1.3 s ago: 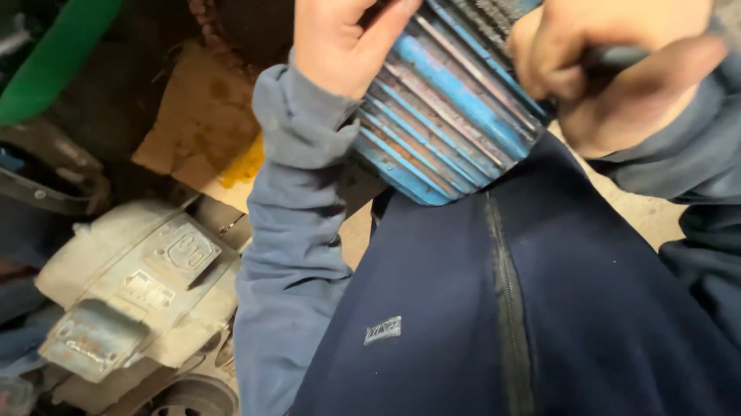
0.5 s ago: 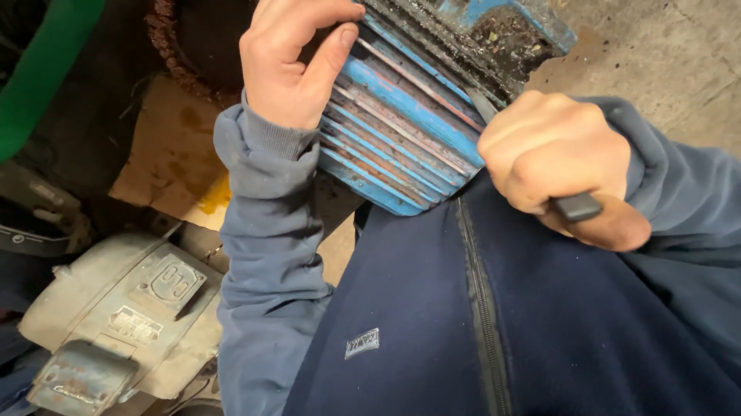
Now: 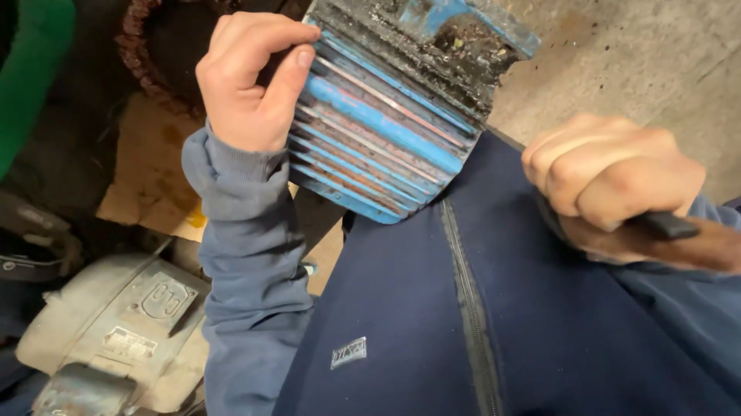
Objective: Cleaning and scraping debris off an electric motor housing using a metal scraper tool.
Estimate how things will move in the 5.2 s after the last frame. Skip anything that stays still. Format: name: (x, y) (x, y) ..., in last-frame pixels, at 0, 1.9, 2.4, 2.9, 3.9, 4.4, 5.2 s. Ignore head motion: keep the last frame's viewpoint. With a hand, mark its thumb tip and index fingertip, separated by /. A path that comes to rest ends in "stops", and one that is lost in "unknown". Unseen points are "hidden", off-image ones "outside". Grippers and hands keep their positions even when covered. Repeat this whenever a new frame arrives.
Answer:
dark-handled metal scraper knife: (602, 191) (558, 128) (572, 109) (543, 56) (496, 170) (496, 76) hidden
right hand: (548, 216)/(604, 221) outside/(624, 156) outside/(697, 97) outside/(620, 5) (627, 173)/(587, 159) (463, 94)/(489, 84) unknown

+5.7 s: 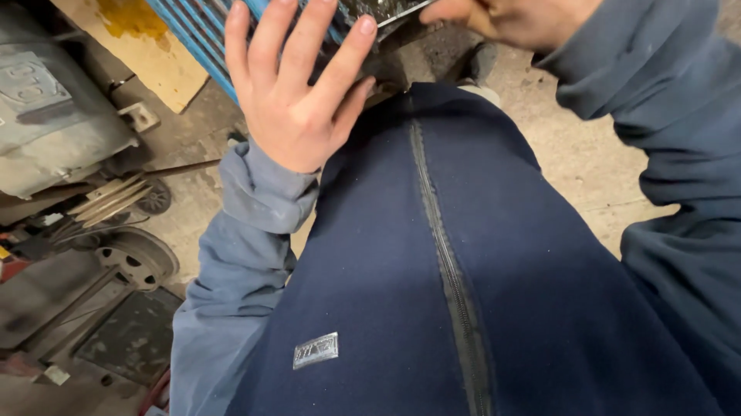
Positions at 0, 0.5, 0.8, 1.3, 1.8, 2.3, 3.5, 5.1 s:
dark-handled metal scraper knife: hidden (438, 4) (446, 19) (481, 91) (571, 129) (636, 177) (646, 162) hidden
left hand: (348, 89)/(365, 22) (350, 94)/(365, 30) (346, 87)/(360, 19) (389, 120)/(412, 77) (565, 117)/(572, 100) (589, 108)/(601, 101) (572, 153)/(570, 139) unknown

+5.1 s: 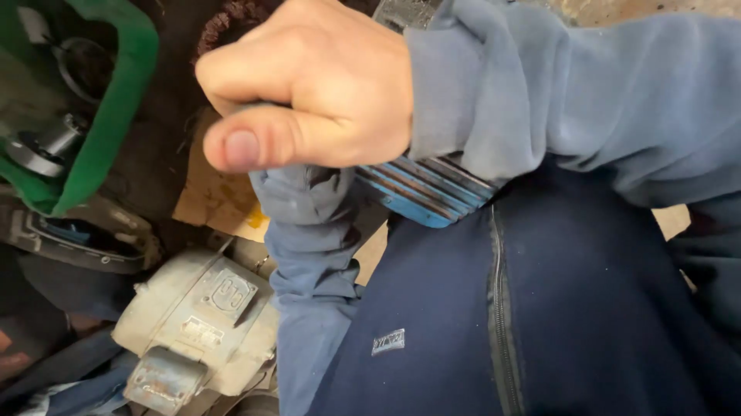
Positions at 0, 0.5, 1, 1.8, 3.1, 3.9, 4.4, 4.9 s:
dark-handled metal scraper knife: hidden hidden (315, 123) (361, 85) (559, 167) (554, 166) (472, 123) (445, 135)
right hand: (227, 137)/(283, 109) (231, 125)/(303, 106) (369, 273)/(380, 204) (397, 276)/(430, 204) (600, 313)/(594, 273) (583, 306)/(632, 273) (466, 239)/(513, 218) (428, 244)/(488, 226)

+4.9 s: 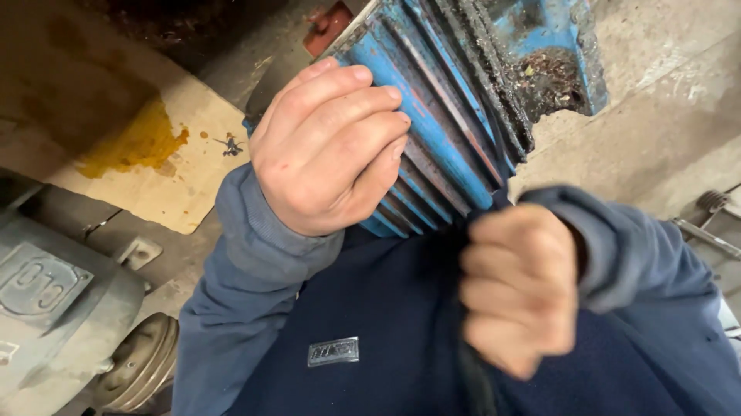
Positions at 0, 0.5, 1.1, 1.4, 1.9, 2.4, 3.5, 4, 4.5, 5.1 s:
dark-handled metal scraper knife: (504, 208) (529, 209) (533, 245) (514, 239) (556, 242) (537, 171) (684, 145) (612, 230) (739, 87) (685, 270)
left hand: (400, 127)/(399, 112) (393, 131)/(390, 120) (392, 143)/(390, 133) (394, 147)/(393, 138) (390, 151)/(389, 144) (381, 141)/(375, 119) (401, 119)/(391, 89) (485, 217)/(497, 194) (488, 234)/(501, 227) (569, 291)/(569, 271)
right hand: (488, 335)/(525, 314) (544, 377)/(538, 321) outside/(530, 352) outside/(517, 360) outside/(559, 332) (562, 384)/(552, 290) outside outside/(740, 335) outside outside

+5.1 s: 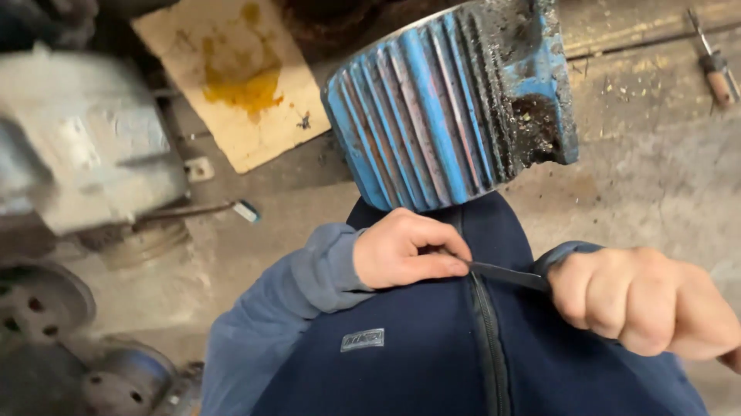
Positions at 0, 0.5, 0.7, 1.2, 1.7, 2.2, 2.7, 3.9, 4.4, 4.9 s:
dark-handled metal scraper knife: (544, 283) (607, 238) (625, 230) (617, 235) (594, 256) (530, 275) (500, 306) (512, 231) (502, 234) (499, 253)
left hand: (458, 268)/(465, 259) (332, 240)/(327, 251) (308, 274)/(305, 267) (300, 264)/(289, 257) (293, 236)/(291, 217) (459, 276)/(469, 233) (430, 279)/(441, 244) (449, 249)/(452, 236) (440, 262)/(447, 251) (442, 269)/(444, 256)
right hand: (734, 345)/(677, 327) outside outside outside/(725, 282) (727, 373)/(649, 334) (593, 401)/(561, 348) (507, 347)/(520, 343) (499, 280)/(517, 239) (491, 287)/(510, 247) (489, 291)/(509, 256)

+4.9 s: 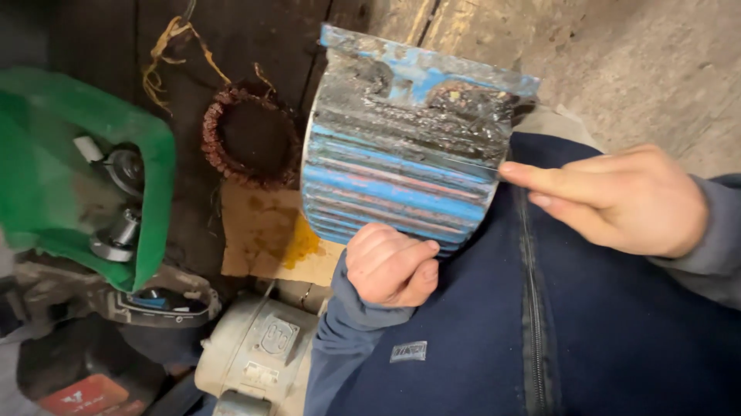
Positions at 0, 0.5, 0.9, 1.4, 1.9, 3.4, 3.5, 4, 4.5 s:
dark-handled metal scraper knife: (501, 172) (455, 133) (542, 163) (465, 162) (421, 141) outside outside (638, 57) outside
left hand: (439, 254)/(433, 242) (433, 219)/(431, 216) (441, 216)/(439, 215) (449, 239)/(445, 234) (448, 230)/(445, 227) (444, 213)/(449, 207) (442, 202)/(444, 197) (423, 180)/(417, 180) (395, 203)/(395, 203)
right hand: (543, 205)/(506, 169) (494, 172)/(460, 131) (597, 192)/(544, 161) (520, 199)/(472, 158) (466, 177)/(425, 136) outside outside (639, 58)/(640, 62) outside/(624, 16)

